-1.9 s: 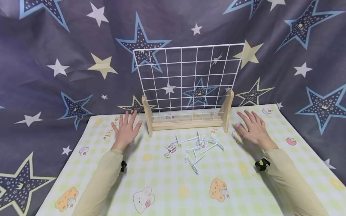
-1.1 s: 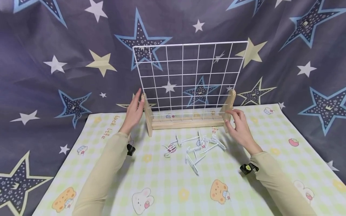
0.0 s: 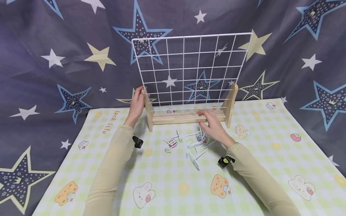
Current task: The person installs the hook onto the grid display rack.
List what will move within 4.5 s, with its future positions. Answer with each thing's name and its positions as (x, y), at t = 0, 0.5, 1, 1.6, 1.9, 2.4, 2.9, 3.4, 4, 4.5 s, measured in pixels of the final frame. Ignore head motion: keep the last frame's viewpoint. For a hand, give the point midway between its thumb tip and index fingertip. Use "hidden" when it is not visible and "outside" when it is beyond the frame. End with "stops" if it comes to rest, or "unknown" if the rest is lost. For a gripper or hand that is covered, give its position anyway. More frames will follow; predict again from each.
white metal hook: (195, 133) (195, 133) (195, 136) (195, 135) (197, 127) (203, 125) (203, 122) (201, 114) (195, 101) (191, 93)
right hand: (193, 117) (189, 130) (190, 135) (190, 133) (193, 125) (197, 120) (201, 115) (201, 109) (196, 97) (191, 87)

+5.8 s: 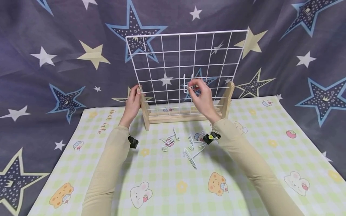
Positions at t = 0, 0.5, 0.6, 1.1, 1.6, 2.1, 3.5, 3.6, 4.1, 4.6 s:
white metal hook: (214, 137) (214, 137) (214, 137) (214, 137) (214, 137) (214, 137) (221, 132) (221, 130) (214, 122) (204, 112)
right hand: (184, 87) (182, 93) (183, 94) (192, 107) (207, 120) (214, 126) (221, 135) (221, 133) (214, 125) (203, 115)

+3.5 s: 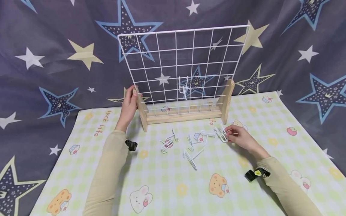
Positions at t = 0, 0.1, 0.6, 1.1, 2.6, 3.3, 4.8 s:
white metal hook: (222, 135) (222, 133) (215, 124) (203, 114) (197, 106) stops
right hand: (220, 134) (221, 132) (213, 124) (202, 115) (195, 108) (198, 115) (203, 131)

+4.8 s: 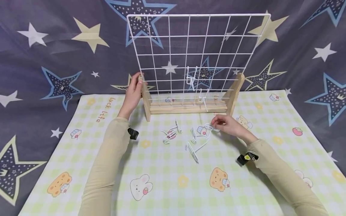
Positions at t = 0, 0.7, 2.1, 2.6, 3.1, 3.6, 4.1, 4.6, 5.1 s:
white metal hook: (212, 128) (215, 127) (219, 95) (219, 86) (216, 88) stops
right hand: (208, 125) (212, 124) (217, 95) (218, 86) (215, 91) (213, 101) (207, 109) (199, 119) (189, 133)

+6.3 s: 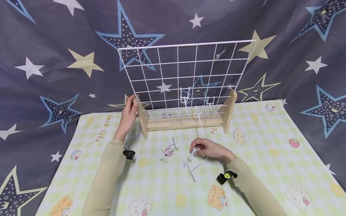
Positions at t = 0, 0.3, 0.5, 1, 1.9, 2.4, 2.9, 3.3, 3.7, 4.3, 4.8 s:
white metal hook: (191, 155) (191, 153) (191, 153) (191, 153) (193, 147) (194, 145) (194, 143) (194, 142) (194, 143) (195, 142) (200, 135)
right hand: (188, 151) (188, 149) (188, 149) (189, 149) (189, 143) (191, 140) (191, 140) (192, 139) (193, 140) (193, 139) (197, 134)

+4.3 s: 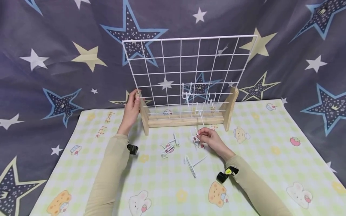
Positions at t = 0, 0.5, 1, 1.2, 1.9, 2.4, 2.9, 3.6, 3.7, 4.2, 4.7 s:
white metal hook: (196, 139) (201, 131) (216, 111) (225, 97) (236, 78) (234, 78) (232, 80) stops
right hand: (194, 136) (198, 131) (213, 110) (221, 99) (232, 78) (231, 80) (224, 92) (209, 124) (208, 128) (199, 150) (197, 157)

